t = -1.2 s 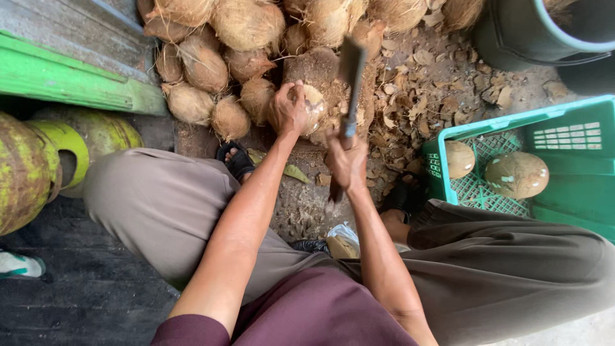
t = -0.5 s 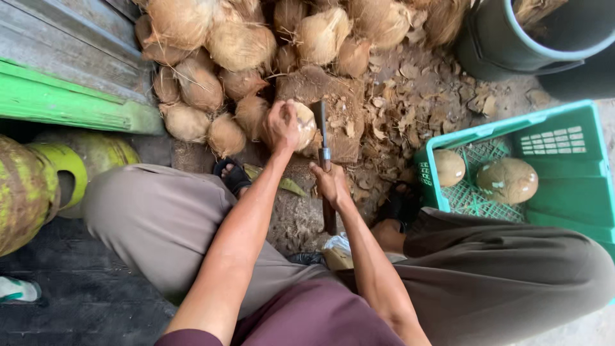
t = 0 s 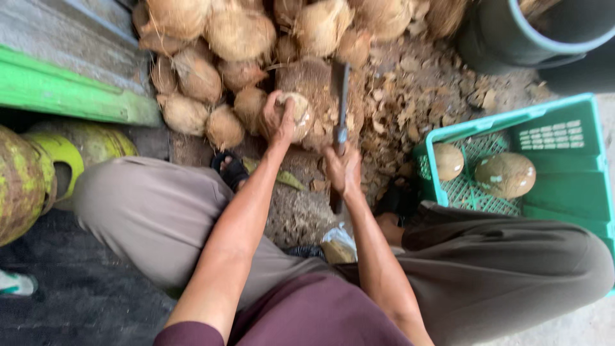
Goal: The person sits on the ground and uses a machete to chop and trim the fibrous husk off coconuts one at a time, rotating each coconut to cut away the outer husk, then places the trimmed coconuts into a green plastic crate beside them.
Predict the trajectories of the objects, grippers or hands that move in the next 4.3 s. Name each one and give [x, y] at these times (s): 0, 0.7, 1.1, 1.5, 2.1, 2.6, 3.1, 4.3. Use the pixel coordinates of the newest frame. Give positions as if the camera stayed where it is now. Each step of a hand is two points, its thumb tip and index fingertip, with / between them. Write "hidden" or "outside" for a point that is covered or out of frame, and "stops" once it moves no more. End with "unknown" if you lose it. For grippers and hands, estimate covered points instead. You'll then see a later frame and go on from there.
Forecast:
machete with wooden handle: [341, 135] [330, 141] [325, 147] [323, 147] [319, 146] [334, 145] [328, 137] [334, 134]
left hand: [291, 98]/[283, 93] [289, 97]/[284, 95] [284, 97]/[280, 95] [288, 100]/[281, 99] [312, 114]/[267, 99] [294, 97]/[280, 94] [283, 84]/[286, 97] [283, 87]/[289, 96]
right hand: [325, 149]/[329, 161] [318, 152]/[323, 162] [314, 160]/[321, 171] [310, 161]/[307, 167] [306, 155]/[306, 163] [318, 153]/[327, 164] [314, 148]/[323, 162] [322, 141]/[329, 157]

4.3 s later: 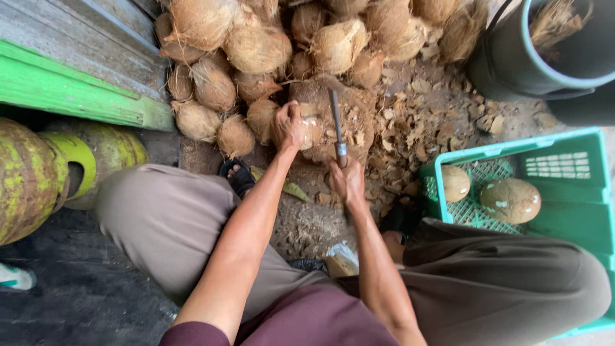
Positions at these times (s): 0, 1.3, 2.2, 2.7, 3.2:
machete with wooden handle: [341, 149] [331, 157] [336, 155] [331, 156] [329, 159]
right hand: [328, 155]/[335, 171] [320, 163]/[325, 165] [323, 164]/[328, 176] [319, 165]/[318, 176] [317, 172]/[316, 178]

